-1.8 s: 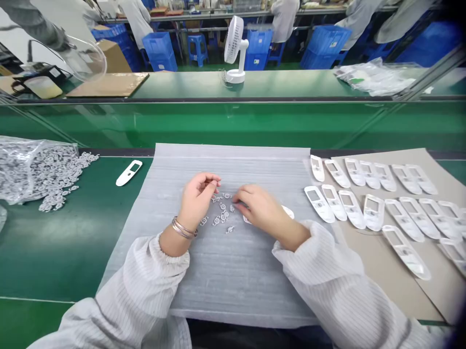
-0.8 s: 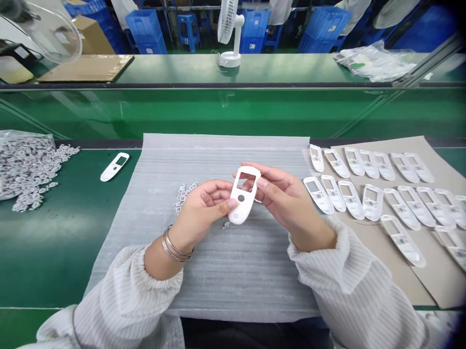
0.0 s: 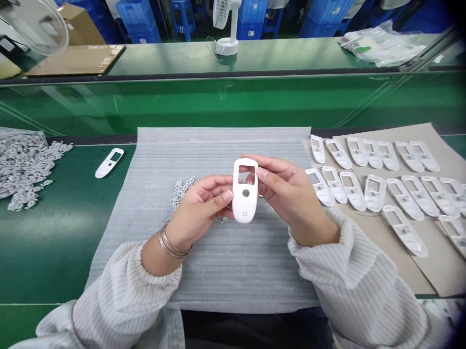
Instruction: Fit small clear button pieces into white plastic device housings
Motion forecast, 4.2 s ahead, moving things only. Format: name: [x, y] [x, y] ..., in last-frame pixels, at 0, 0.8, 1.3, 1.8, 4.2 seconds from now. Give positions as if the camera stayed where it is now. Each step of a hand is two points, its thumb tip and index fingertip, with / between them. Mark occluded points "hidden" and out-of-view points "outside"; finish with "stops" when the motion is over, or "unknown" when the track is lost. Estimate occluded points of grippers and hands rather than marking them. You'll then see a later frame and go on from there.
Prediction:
white plastic housing: [245, 191] [245, 191] [222, 188] [199, 180] [220, 180]
left hand: [236, 192]/[238, 182] [235, 190]/[237, 183] [231, 182]/[234, 177] [213, 173]/[214, 163] [234, 178]/[227, 167]
right hand: [253, 169]/[243, 157] [254, 170]/[245, 158] [246, 207]/[230, 199] [257, 214]/[245, 219] [229, 182]/[232, 168]

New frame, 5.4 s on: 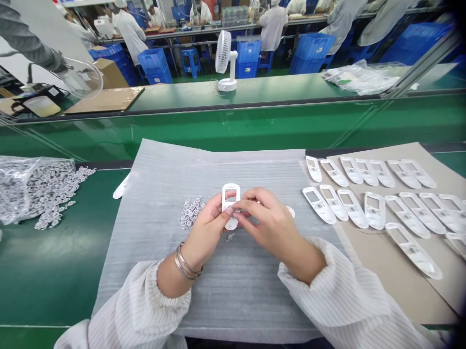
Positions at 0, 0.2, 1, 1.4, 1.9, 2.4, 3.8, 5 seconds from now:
white plastic housing: [231, 206] [232, 206] [230, 207] [226, 203] [233, 204] [230, 205] [232, 206] [240, 199]
small clear button piece: [235, 210] [236, 210] [234, 210] [244, 203] [231, 204] [232, 207] [234, 212] hidden
left hand: [237, 205]/[236, 192] [239, 208]/[238, 194] [232, 202]/[239, 196] [228, 200]/[234, 191] [232, 202]/[238, 194] [237, 205]/[236, 197] [237, 209]/[240, 199] [233, 208]/[238, 196]
right hand: [237, 211]/[235, 208] [237, 211]/[234, 208] [238, 212]/[234, 211] [242, 205]/[238, 198] [237, 204]/[236, 202] [240, 209]/[233, 206] [232, 212]/[225, 199] [234, 205]/[227, 194]

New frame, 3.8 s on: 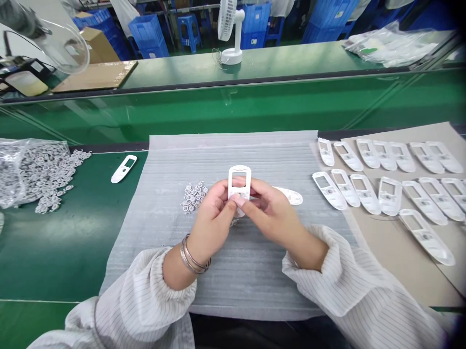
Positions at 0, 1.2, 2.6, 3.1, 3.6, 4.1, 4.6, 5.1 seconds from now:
white plastic housing: [239, 190] [247, 183] [311, 157] stops
white plastic housing: [286, 196] [286, 196] [253, 198] [258, 196] [254, 205] [253, 203] [254, 199] [254, 199]
left hand: [242, 194]/[246, 183] [238, 193]/[244, 181] [252, 199]/[256, 187] [254, 203]/[262, 188] [245, 195]/[267, 202] [244, 192]/[268, 199] [271, 240]/[269, 193] [268, 237]/[268, 194]
right hand: [237, 197]/[229, 183] [240, 190]/[231, 178] [256, 193]/[251, 176] [267, 175]/[246, 162] [258, 182]/[236, 173] [259, 177]/[239, 170] stops

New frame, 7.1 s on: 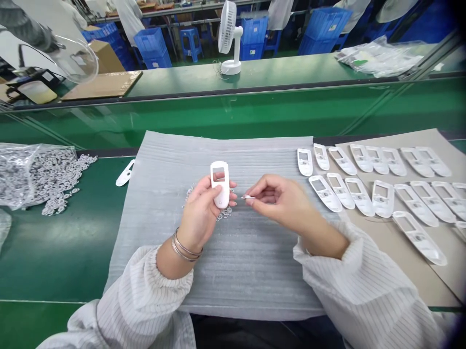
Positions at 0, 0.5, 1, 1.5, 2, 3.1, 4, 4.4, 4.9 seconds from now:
white plastic housing: [220, 184] [224, 189] [222, 191] [222, 192] [222, 192] [220, 190] [220, 190] [220, 189] [231, 190]
small clear button piece: [247, 197] [243, 199] [244, 197] [245, 198] [244, 199] [244, 196] [244, 199] [242, 199] [252, 185]
left hand: [224, 185]/[225, 176] [243, 195]/[234, 184] [242, 199]/[232, 188] [243, 201]/[231, 187] [242, 197]/[230, 188] [238, 194]/[226, 187] [239, 196]/[224, 190] [239, 196]/[226, 190] [229, 185]/[234, 177]
right hand: [242, 201]/[250, 198] [245, 198]/[242, 198] [244, 206]/[253, 184] [245, 206]/[255, 184] [244, 200]/[240, 197] [248, 191]/[244, 196] [248, 191]/[245, 200] [238, 208]/[235, 195] [252, 184]/[246, 180]

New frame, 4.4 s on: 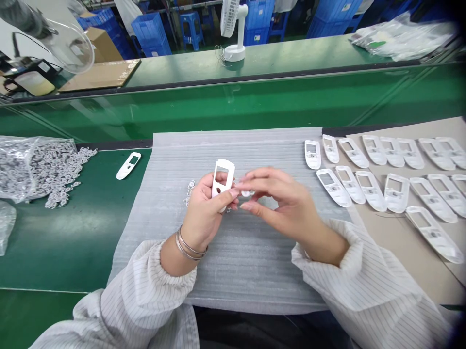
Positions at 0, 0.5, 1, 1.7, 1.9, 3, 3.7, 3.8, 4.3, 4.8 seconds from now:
white plastic housing: [222, 182] [234, 183] [231, 189] [237, 189] stops
small clear button piece: [246, 193] [257, 178] [254, 181] [243, 190] [241, 191] [239, 194] stops
left hand: [243, 189]/[228, 184] [232, 178]/[237, 170] [233, 179]/[239, 169] [228, 175]/[241, 174] [235, 177]/[244, 175] [245, 186]/[245, 178] [248, 190]/[246, 181] stops
right hand: [241, 202]/[239, 188] [256, 177]/[250, 173] [250, 186]/[247, 175] [245, 191]/[240, 187] [243, 192]/[239, 187] [241, 194]/[232, 180] [244, 196]/[231, 182] stops

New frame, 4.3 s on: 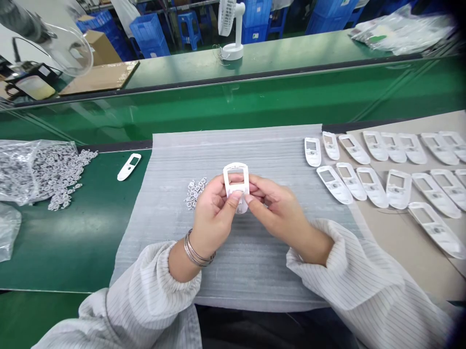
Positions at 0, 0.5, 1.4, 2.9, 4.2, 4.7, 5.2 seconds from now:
white plastic housing: [237, 188] [238, 189] [245, 186] [239, 185] [256, 171] [300, 173] [303, 176]
small clear button piece: [241, 195] [241, 194] [244, 192] [240, 189] [255, 176] hidden hidden
left hand: [245, 189]/[247, 179] [245, 191]/[247, 180] [242, 190]/[251, 173] [239, 186]/[244, 172] [239, 186]/[236, 167] [200, 165]/[203, 155] [190, 187]/[188, 173]
right hand: [244, 197]/[232, 178] [243, 196]/[231, 181] [243, 192]/[238, 183] [244, 194]/[233, 179] [257, 176]/[249, 169] [294, 160]/[295, 153] [226, 214]/[213, 199]

